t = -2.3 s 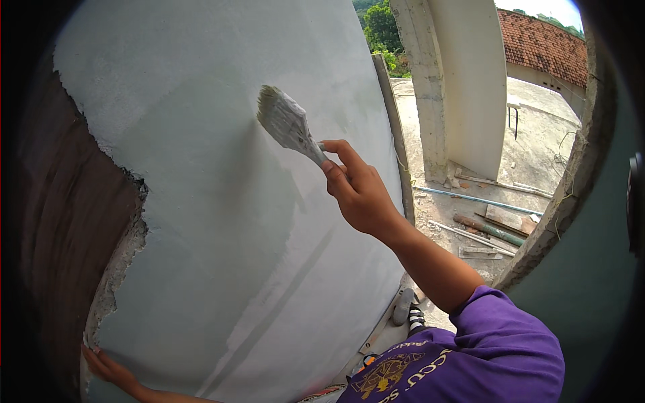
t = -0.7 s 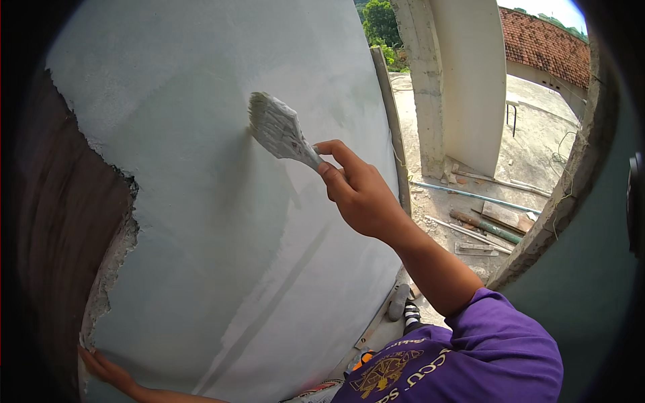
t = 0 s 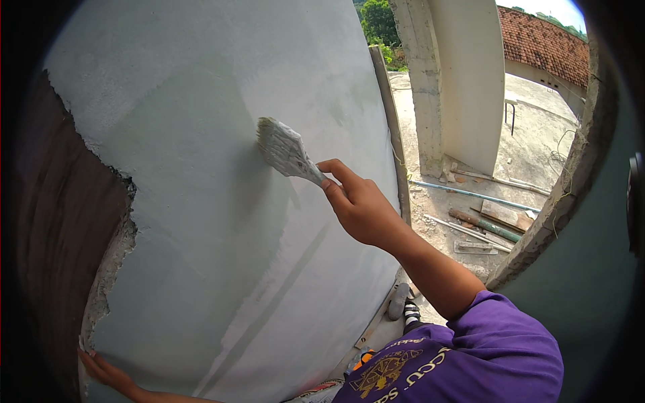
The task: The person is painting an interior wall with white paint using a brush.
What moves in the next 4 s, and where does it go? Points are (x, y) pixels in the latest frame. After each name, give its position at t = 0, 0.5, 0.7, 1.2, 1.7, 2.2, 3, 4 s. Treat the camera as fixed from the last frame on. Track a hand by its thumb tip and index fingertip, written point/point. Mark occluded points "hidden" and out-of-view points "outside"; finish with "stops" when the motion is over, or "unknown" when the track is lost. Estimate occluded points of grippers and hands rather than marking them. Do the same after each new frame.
wide white paint brush: (293, 158) (278, 183) (287, 183) (291, 191) (292, 213) (274, 192) (266, 183) (246, 77)
right hand: (327, 182)/(322, 174) (312, 210)/(303, 186) (323, 208)/(315, 185) (325, 215)/(315, 192) (323, 237)/(315, 212) (307, 221)/(299, 196) (300, 214)/(296, 187) (292, 112)/(283, 92)

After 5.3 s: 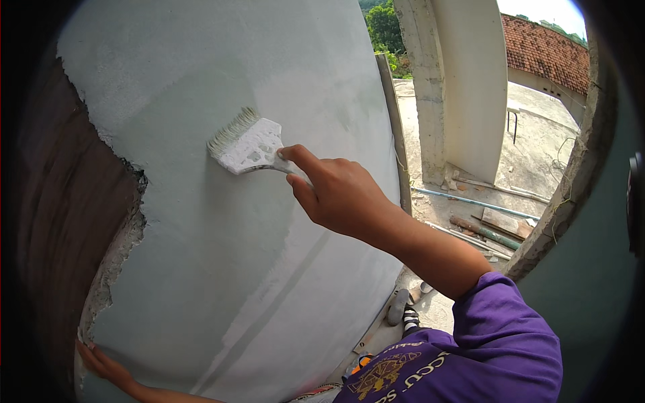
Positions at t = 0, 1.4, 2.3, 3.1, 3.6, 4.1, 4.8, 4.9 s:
wide white paint brush: (260, 151) (291, 191) (295, 102) (307, 140) (287, 120) (279, 90) (284, 107) (294, 126)
right hand: (297, 182)/(293, 157) (332, 224)/(320, 196) (324, 143)/(328, 107) (341, 163)/(329, 138) (326, 153)/(314, 124) (318, 121)/(309, 91) (324, 141)/(314, 113) (328, 163)/(319, 136)

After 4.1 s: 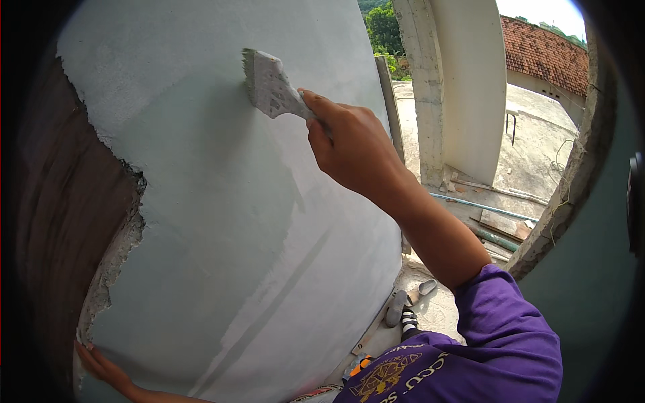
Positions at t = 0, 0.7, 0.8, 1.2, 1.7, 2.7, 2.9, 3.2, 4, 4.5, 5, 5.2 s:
wide white paint brush: (279, 92) (284, 108) (293, 128) (301, 129) (318, 178) (311, 167) (325, 204) (308, 176) (316, 187) (319, 185) (314, 179) (325, 197)
left hand: (87, 346)/(75, 340) (87, 344)/(74, 339) (87, 345)/(75, 340) (87, 343)/(73, 338) (87, 343)/(74, 337) (87, 350)/(74, 343) (87, 353)/(75, 345) (86, 348)/(69, 336) (129, 247)/(113, 239) (124, 254)/(106, 242) (119, 255)/(103, 248) (117, 257)/(102, 248)
right hand: (318, 123)/(309, 93) (323, 143)/(314, 115) (328, 165)/(319, 138) (343, 166)/(330, 139) (349, 203)/(339, 178) (343, 203)/(333, 174) (360, 230)/(346, 205) (348, 212)/(334, 182) (344, 220)/(336, 186) (348, 219)/(342, 186) (347, 215)/(340, 182) (356, 229)/(347, 199)

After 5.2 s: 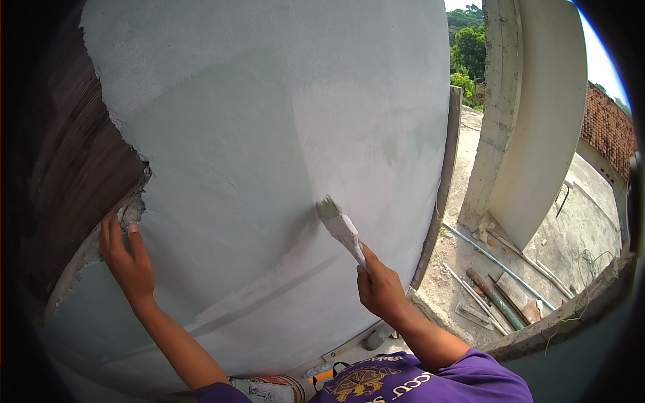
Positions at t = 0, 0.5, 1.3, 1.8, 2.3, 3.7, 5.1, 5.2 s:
wide white paint brush: (343, 230) (341, 242) (316, 255) (315, 258) (316, 279) (321, 335) (277, 367) (270, 366)
left hand: (128, 226)/(118, 212) (125, 224)/(114, 211) (118, 224)/(106, 209) (115, 225)/(103, 209) (111, 227)/(98, 204) (344, 376)/(338, 383) (322, 385)/(328, 385) (323, 385)/(329, 386)
right hand: (360, 271)/(363, 240) (358, 281)/(358, 253) (338, 276)/(320, 288) (340, 280)/(321, 295) (347, 298)/(329, 315) (336, 324)/(333, 324) (281, 364)/(276, 363) (277, 363)/(273, 362)

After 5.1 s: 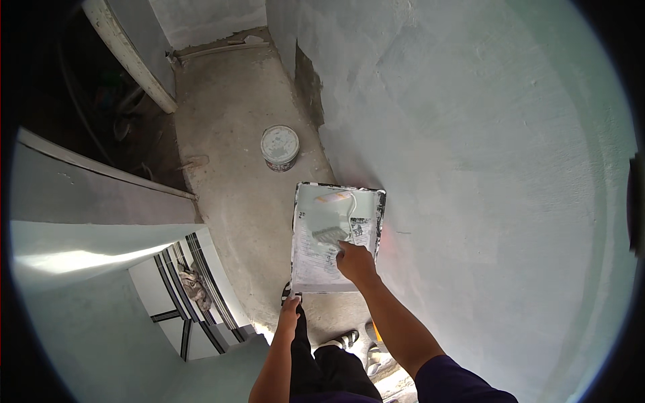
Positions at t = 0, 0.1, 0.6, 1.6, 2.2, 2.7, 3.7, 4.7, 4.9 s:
wide white paint brush: (335, 240) (336, 227) (334, 251) (329, 264) (446, 366) outside hidden hidden hidden
left hand: (296, 299)/(293, 295) (296, 299)/(291, 296) (295, 301)/(292, 297) (265, 312)/(260, 302) (389, 341)/(385, 271) unknown
right hand: (340, 249)/(340, 237) (343, 244)/(343, 233) (341, 268)/(343, 253) (337, 282)/(341, 269) (447, 386)/(446, 377) unknown

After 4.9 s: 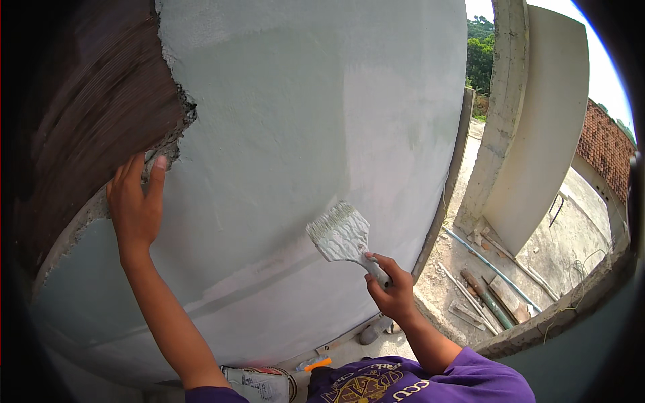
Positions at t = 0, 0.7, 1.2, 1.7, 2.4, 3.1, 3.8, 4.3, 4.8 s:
wide white paint brush: (347, 241) (341, 244) (342, 219) (344, 209) (342, 213) (340, 218) (328, 247) (319, 248) (324, 242)
right hand: (370, 277)/(372, 255) (360, 281)/(362, 259) (363, 257)/(365, 234) (364, 253)/(367, 229) (361, 253)/(363, 230) (362, 262)/(366, 237) (351, 284)/(352, 258) (344, 285)/(345, 260) (346, 279)/(349, 255)

